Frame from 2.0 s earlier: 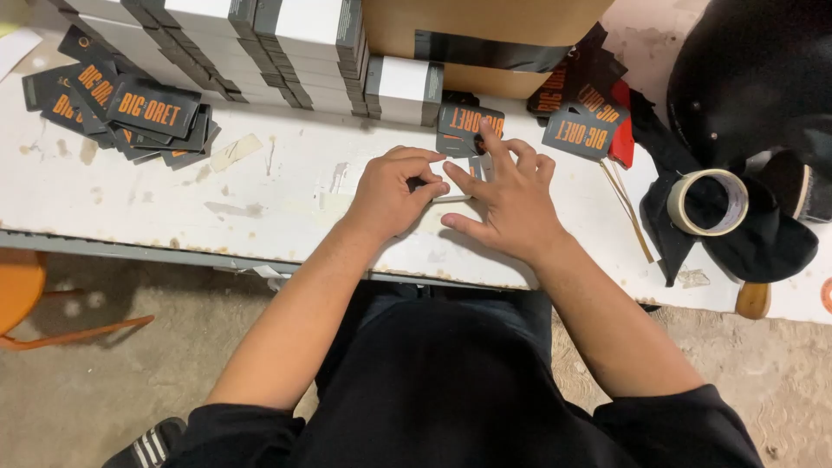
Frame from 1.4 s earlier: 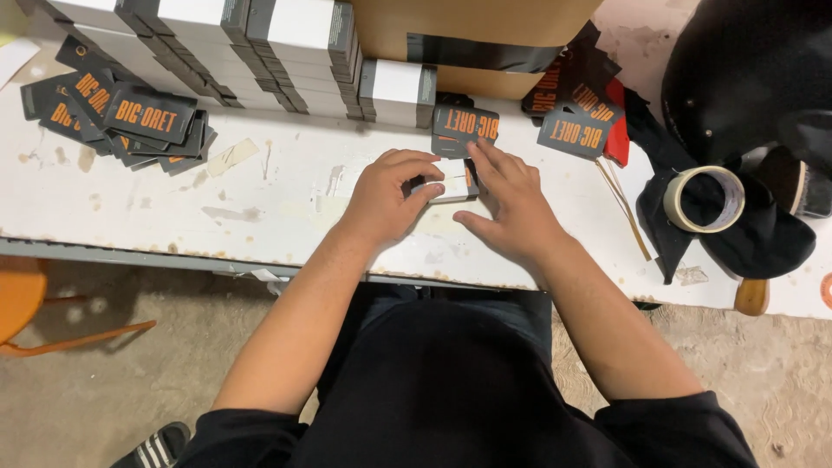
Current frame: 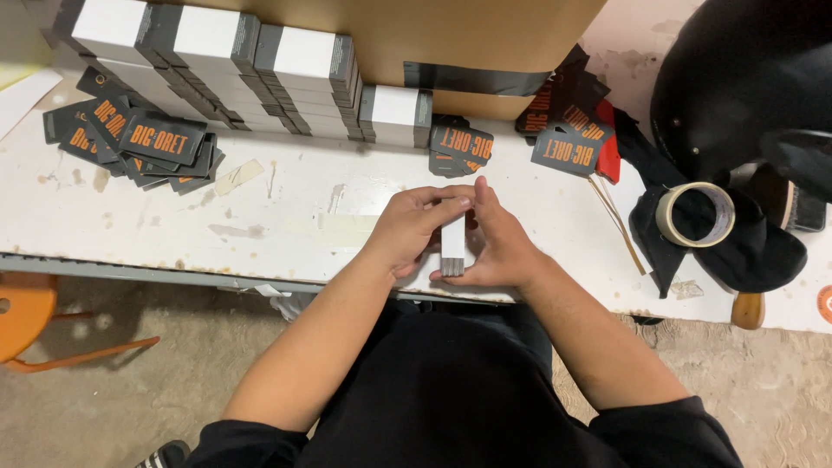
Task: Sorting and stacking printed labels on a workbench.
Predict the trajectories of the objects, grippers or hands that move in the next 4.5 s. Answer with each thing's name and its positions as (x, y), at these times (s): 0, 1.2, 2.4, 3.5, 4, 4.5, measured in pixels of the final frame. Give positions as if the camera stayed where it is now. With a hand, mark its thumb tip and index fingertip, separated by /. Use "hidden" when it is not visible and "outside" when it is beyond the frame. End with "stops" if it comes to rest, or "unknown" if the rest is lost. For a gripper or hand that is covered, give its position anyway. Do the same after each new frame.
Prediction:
label bundle with white paper band: (452, 244) (445, 246) (438, 225) (395, 99) stops
left hand: (476, 197)/(471, 197) (461, 216)/(457, 206) (464, 251)/(450, 200) (371, 155)/(365, 121) (370, 157)/(365, 120) (365, 159)/(361, 125)
right hand: (440, 274)/(488, 179) (425, 281)/(472, 189) (442, 259)/(463, 168) (412, 120)/(414, 98) (414, 118)/(435, 92) (414, 128)/(440, 96)

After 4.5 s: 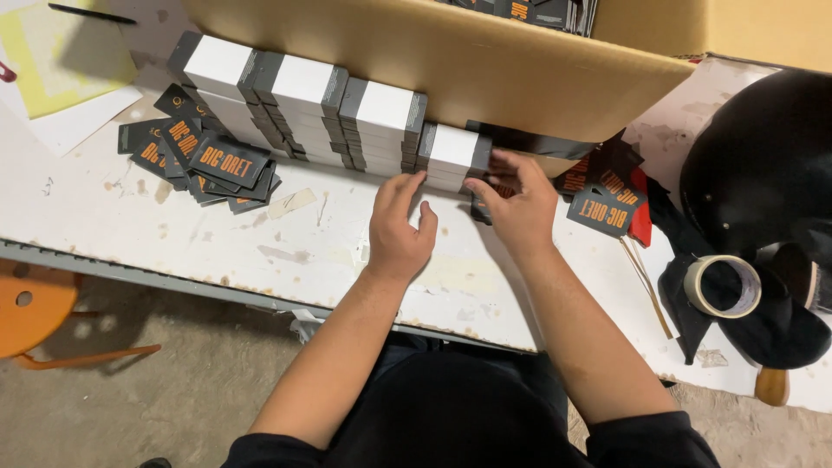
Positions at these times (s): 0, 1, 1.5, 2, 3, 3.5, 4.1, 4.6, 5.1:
stack of black and orange labels: (486, 203) (486, 203) (486, 203) (496, 192) (508, 189) (506, 204) (502, 218) (492, 215) (494, 228)
left hand: (421, 202)/(423, 172) (430, 206)/(434, 170) (432, 206)/(443, 187) (457, 214)/(464, 207) (454, 219)/(460, 213) (462, 223)/(464, 212) (495, 219)/(500, 198) (516, 215)/(524, 201) (510, 224)/(518, 216)
right hand: (468, 179)/(497, 152) (471, 176)/(492, 158) (562, 220)/(583, 184) (484, 216)/(521, 194) (505, 217)/(535, 199) (517, 239)/(528, 208) (534, 239)/(540, 206) (513, 226)/(514, 219) (547, 217)/(549, 207)

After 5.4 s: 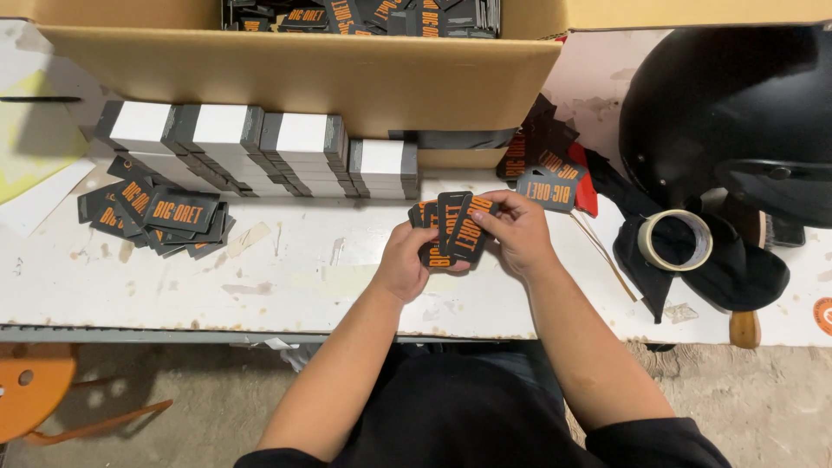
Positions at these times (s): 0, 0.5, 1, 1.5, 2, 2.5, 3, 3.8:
stack of black and orange labels: (449, 230) (450, 226) (450, 224) (466, 237) (460, 228) stops
left hand: (441, 223)/(454, 225) (442, 221)/(455, 216) (452, 238)/(459, 221) (471, 252)/(472, 237) (457, 240)/(457, 227) (440, 224)/(453, 219) (452, 228)/(455, 227) (438, 227)/(461, 221)
right hand: (466, 215)/(473, 197) (506, 193)/(498, 187) (509, 189)/(500, 172) (501, 219)/(483, 201) (500, 233)/(503, 222) (491, 231)/(493, 216) (491, 215)/(496, 198) (491, 219)/(491, 188)

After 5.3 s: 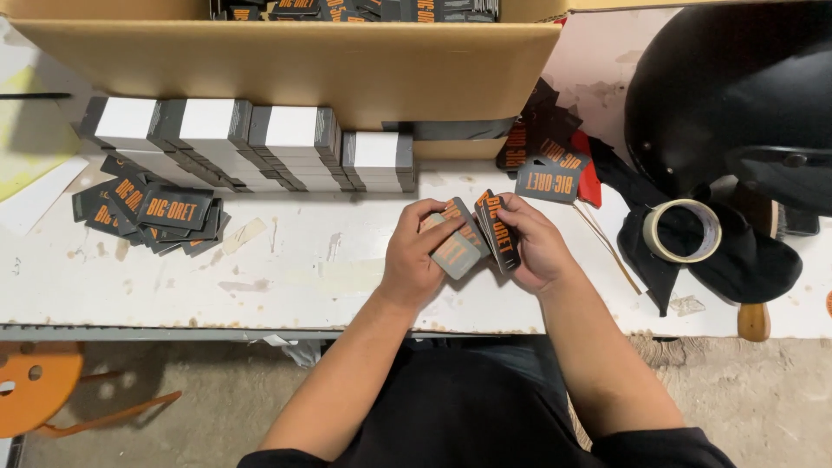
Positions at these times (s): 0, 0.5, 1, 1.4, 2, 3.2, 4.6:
stack of black and orange labels: (473, 237) (464, 235) (441, 231) (436, 248) (430, 238) stops
single black BIG ORET label: (547, 182) (547, 182) (547, 182) (547, 182) (546, 180) (549, 199) (549, 199)
left hand: (446, 229)/(465, 218) (424, 255)/(439, 187) (448, 220)/(462, 222) (440, 231)/(457, 240) (444, 234)/(456, 219) stops
right hand: (501, 210)/(490, 207) (480, 218)/(475, 209) (445, 230)/(453, 210) (431, 307)/(417, 212) (515, 186)/(533, 159) (574, 154)/(598, 119) (529, 163)/(536, 162)

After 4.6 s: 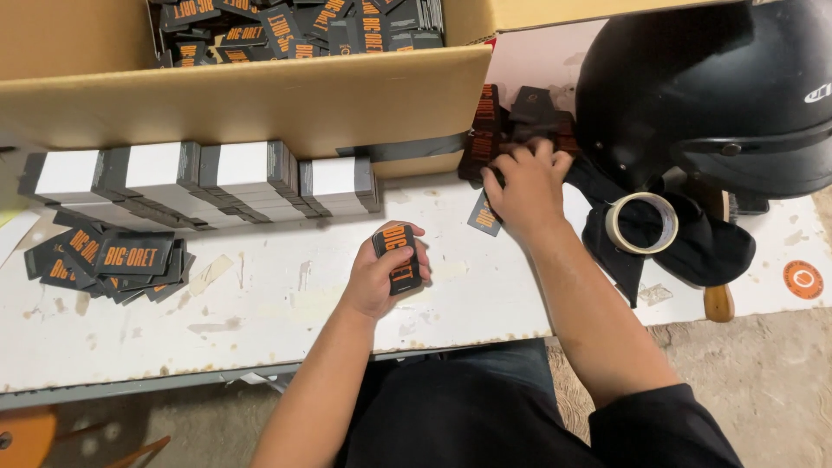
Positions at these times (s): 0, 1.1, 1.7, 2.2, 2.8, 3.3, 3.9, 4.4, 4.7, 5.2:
stack of black and orange labels: (398, 256) (397, 257) (398, 262) (401, 260) (390, 252) (392, 257) (395, 255) (387, 264) (385, 271) (396, 260)
loose bunch of black and orange labels: (501, 146) (498, 146) (511, 144) (477, 199) (438, 239) (495, 225) (498, 233) (493, 233) stops
left hand: (413, 251)/(423, 235) (411, 248)/(424, 235) (378, 228)/(429, 233) (395, 234)/(427, 232) (425, 248)/(412, 236) (406, 240)/(413, 232) (411, 246)/(411, 229) (386, 252)/(404, 233) (371, 259)/(408, 226) (372, 235)/(397, 218)
right hand: (487, 172)/(495, 170) (476, 175)/(481, 155) (510, 154)/(505, 144) (499, 215)/(493, 187) (434, 260)/(440, 240) (512, 230)/(519, 223) (426, 271)/(426, 260) (482, 251)/(512, 218) (487, 253)/(507, 220) (409, 285)/(422, 264)

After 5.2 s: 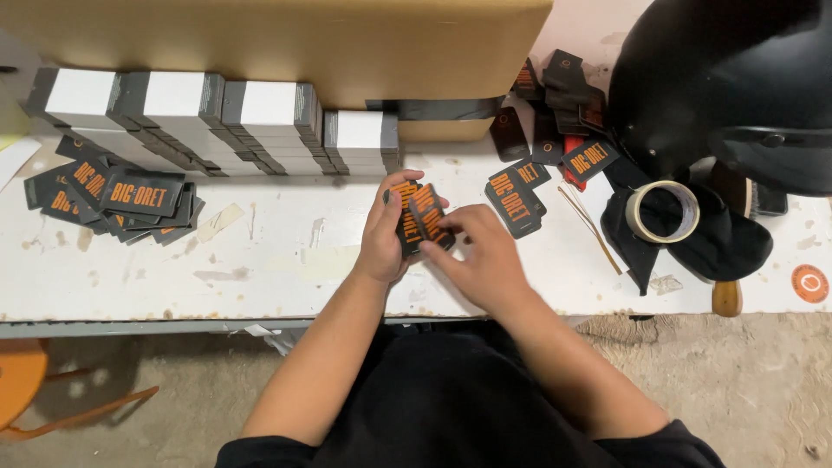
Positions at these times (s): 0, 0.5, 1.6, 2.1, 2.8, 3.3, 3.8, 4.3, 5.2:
stack of black and orange labels: (416, 218) (403, 216) (414, 218) (408, 211) (405, 212) (408, 211) (408, 221) (418, 221) (432, 246)
loose bunch of black and orange labels: (515, 204) (508, 198) (477, 201) (454, 216) (447, 216) (508, 201) (515, 198) (435, 219) hidden
left hand: (396, 189)/(421, 176) (409, 200)/(414, 175) (439, 221)/(435, 183) (439, 224)/(424, 181) (427, 218)/(421, 183) (415, 219)/(421, 176) (412, 211)/(419, 185) (430, 213)/(429, 186) (432, 217)/(448, 186)
right hand: (427, 245)/(442, 226) (482, 227)/(503, 198) (471, 230)/(487, 192) (464, 222)/(475, 196) (457, 220)/(453, 211) (484, 206)/(500, 185) (502, 228)/(528, 181) (425, 235)/(442, 194) (409, 290)/(419, 194)

